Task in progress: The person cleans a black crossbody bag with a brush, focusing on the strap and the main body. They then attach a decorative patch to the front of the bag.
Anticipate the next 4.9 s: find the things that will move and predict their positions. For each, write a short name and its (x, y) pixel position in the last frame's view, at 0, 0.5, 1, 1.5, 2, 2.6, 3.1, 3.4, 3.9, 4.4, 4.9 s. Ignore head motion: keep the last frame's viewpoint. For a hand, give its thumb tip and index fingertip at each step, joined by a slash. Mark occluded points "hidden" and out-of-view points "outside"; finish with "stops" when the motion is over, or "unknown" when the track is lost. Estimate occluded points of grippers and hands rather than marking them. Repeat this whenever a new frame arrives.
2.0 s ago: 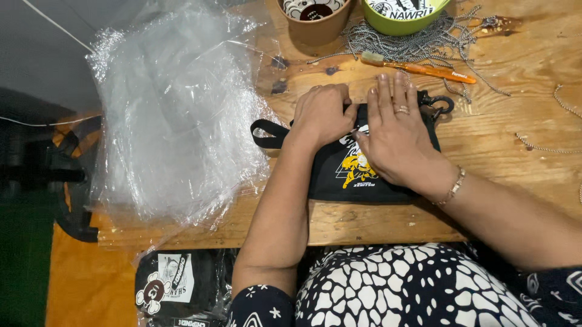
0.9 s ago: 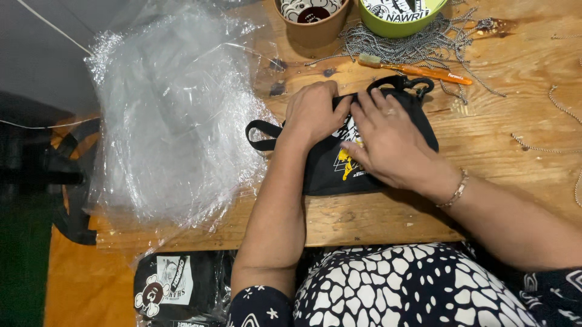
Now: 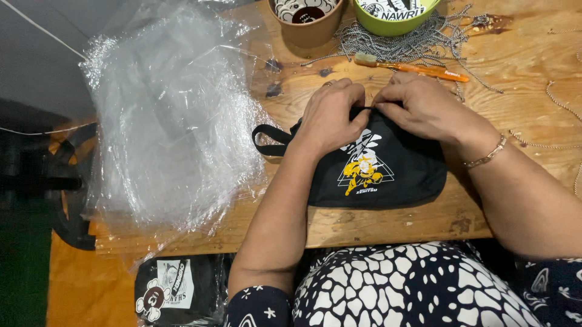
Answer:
black printed crossbody bag: (375, 158) (374, 158) (372, 158) (368, 152) (370, 153) (366, 163) (360, 158) stops
left hand: (369, 113)/(360, 108) (367, 113)/(356, 110) (364, 112)/(359, 108) (359, 103)/(352, 100) (357, 105)/(351, 98) (372, 73)/(370, 74) (320, 41)/(322, 37) (305, 41)/(297, 23) (318, 41)/(307, 16) (334, 42)/(325, 23) (311, 23)/(306, 12)
right hand: (379, 107)/(376, 107) (370, 112)/(382, 102) (371, 117)/(377, 108) (361, 118)/(361, 91) (362, 121)/(361, 95) (356, 129)/(361, 106) (346, 52)/(344, 45) (312, 7)/outside (313, 6)/outside outside outside

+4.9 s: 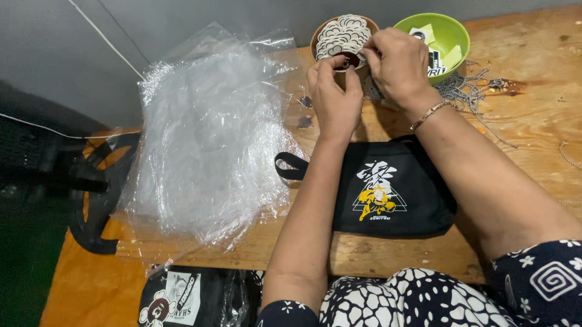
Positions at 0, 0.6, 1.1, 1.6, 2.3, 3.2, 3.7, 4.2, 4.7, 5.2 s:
skull and crossbones tag: (346, 60) (376, 99) (384, 135) (380, 160) (379, 163) (378, 159) (379, 162) (376, 161) stops
silver ball chain: hidden hidden hidden hidden hidden hidden hidden (401, 110) (397, 121) (390, 130)
left hand: (350, 70)/(345, 61) (340, 65)/(346, 63) (387, 116)/(385, 117) (392, 143)/(392, 121) (386, 147)/(385, 134) (380, 138)/(384, 135) (385, 143)/(388, 135) (383, 138)/(387, 135) (391, 136)/(393, 131) (391, 128)/(394, 128)
right hand: (364, 51)/(370, 50) (400, 76)/(400, 75) (405, 110)/(402, 110) (394, 155)/(382, 152) (391, 164)/(396, 162) (409, 118)/(412, 114) (407, 122)/(412, 117) (406, 116)/(409, 112) (403, 127)/(406, 123) (394, 139)/(391, 138)

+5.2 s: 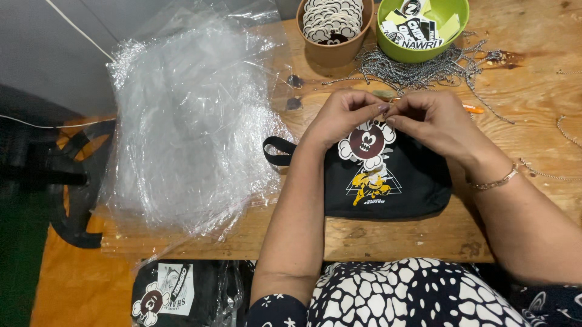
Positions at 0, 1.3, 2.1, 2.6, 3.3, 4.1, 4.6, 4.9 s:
skull and crossbones tag: (366, 142) (377, 129) (379, 115) (383, 113) (386, 117) (389, 121) (382, 121) (387, 116)
silver ball chain: (384, 111) (389, 105) (396, 102) (391, 103) (390, 103) (391, 102) (386, 106) (402, 99)
left hand: (384, 108)/(387, 108) (383, 98)/(381, 96) (381, 111)/(374, 106) (387, 113)/(386, 106) (388, 118)/(385, 108) (385, 116)/(390, 109) (384, 103)/(387, 101) (381, 100)/(382, 103)
right hand: (388, 120)/(385, 120) (393, 111)/(392, 105) (399, 103)/(403, 103) (395, 102)/(400, 104) (393, 103)/(392, 101) (391, 101)/(391, 97) (388, 109)/(387, 107) (406, 96)/(406, 98)

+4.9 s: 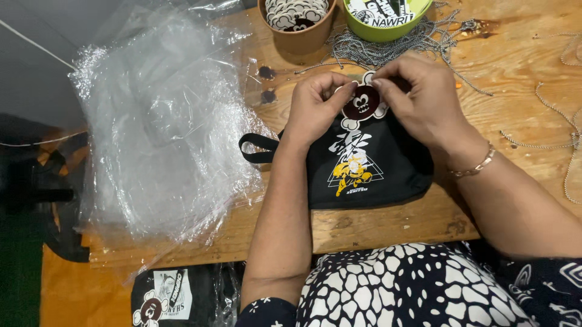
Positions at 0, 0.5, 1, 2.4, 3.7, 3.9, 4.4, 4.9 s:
silver ball chain: (373, 83) (361, 89) (362, 88) (363, 87) (365, 89) (365, 88) (364, 92) (373, 87)
left hand: (353, 86)/(355, 89) (359, 96)/(366, 88) (363, 95)/(361, 83) (363, 98)/(361, 86) (363, 92)/(370, 81) (361, 94)/(370, 87) (362, 94)/(364, 90) (359, 91)/(359, 85)
right hand: (377, 79)/(377, 81) (364, 87)/(365, 84) (364, 86)/(371, 87) (364, 88)/(369, 91) (365, 88)/(375, 100) (366, 87)/(376, 99) (366, 92)/(371, 90) (373, 86)/(378, 92)

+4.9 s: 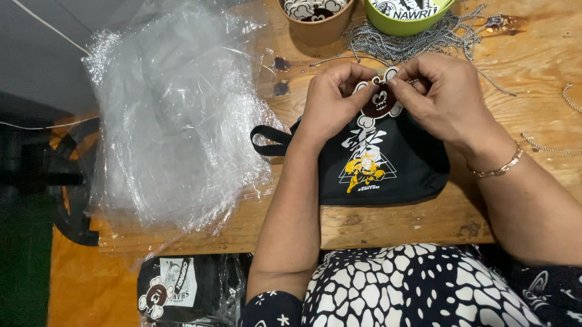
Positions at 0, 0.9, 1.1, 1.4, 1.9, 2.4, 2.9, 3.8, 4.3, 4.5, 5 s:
skull and crossbones tag: (378, 100) (376, 106) (382, 109) (385, 110) (379, 116) (377, 120) (375, 121) (368, 116) (370, 125) stops
silver ball chain: (391, 83) (382, 85) (380, 84) (381, 86) (374, 93) (369, 96) (367, 94) (413, 91) (441, 87) (423, 87) (391, 74)
left hand: (377, 86)/(377, 80) (376, 86)/(382, 81) (379, 88)/(382, 67) (380, 93)/(381, 51) (374, 88)/(370, 100) (368, 96)/(368, 98) (359, 91)/(362, 90) (358, 72)/(353, 74) (363, 82)/(357, 82) (367, 82)/(360, 83) (379, 83)/(375, 92)
right hand: (392, 82)/(397, 87) (386, 84)/(395, 88) (387, 83)/(397, 88) (383, 85)/(381, 73) (377, 94)/(380, 90) (373, 99)/(373, 93) (373, 100)/(371, 92) (424, 95)/(399, 73) (448, 90)/(419, 75) (412, 90)/(410, 84) (397, 82)/(396, 78)

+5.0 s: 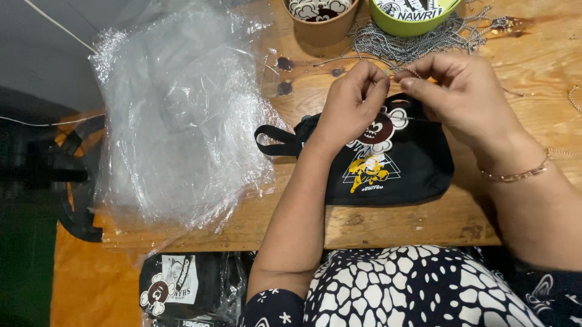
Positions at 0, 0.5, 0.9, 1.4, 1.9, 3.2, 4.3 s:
black printed crossbody bag: (376, 159) (376, 159) (376, 159) (374, 155) (367, 150) (361, 149) (362, 144)
skull and crossbones tag: (376, 128) (381, 128) (392, 130) (455, 197) (438, 155) (462, 131) (438, 151)
silver ball chain: (397, 74) (394, 76) (410, 90) (467, 170) (386, 112) (379, 133) (378, 102)
left hand: (385, 83)/(380, 92) (382, 71)/(381, 71) (381, 74)/(371, 87) (388, 111)/(386, 94) (372, 100)/(370, 83) (379, 92)/(366, 91) (373, 89)/(377, 86)
right hand: (402, 82)/(401, 78) (386, 90)/(389, 85) (404, 100)/(406, 96) (464, 182)/(467, 190) (383, 114)/(384, 124) (372, 143)/(383, 147) (383, 117)/(380, 116)

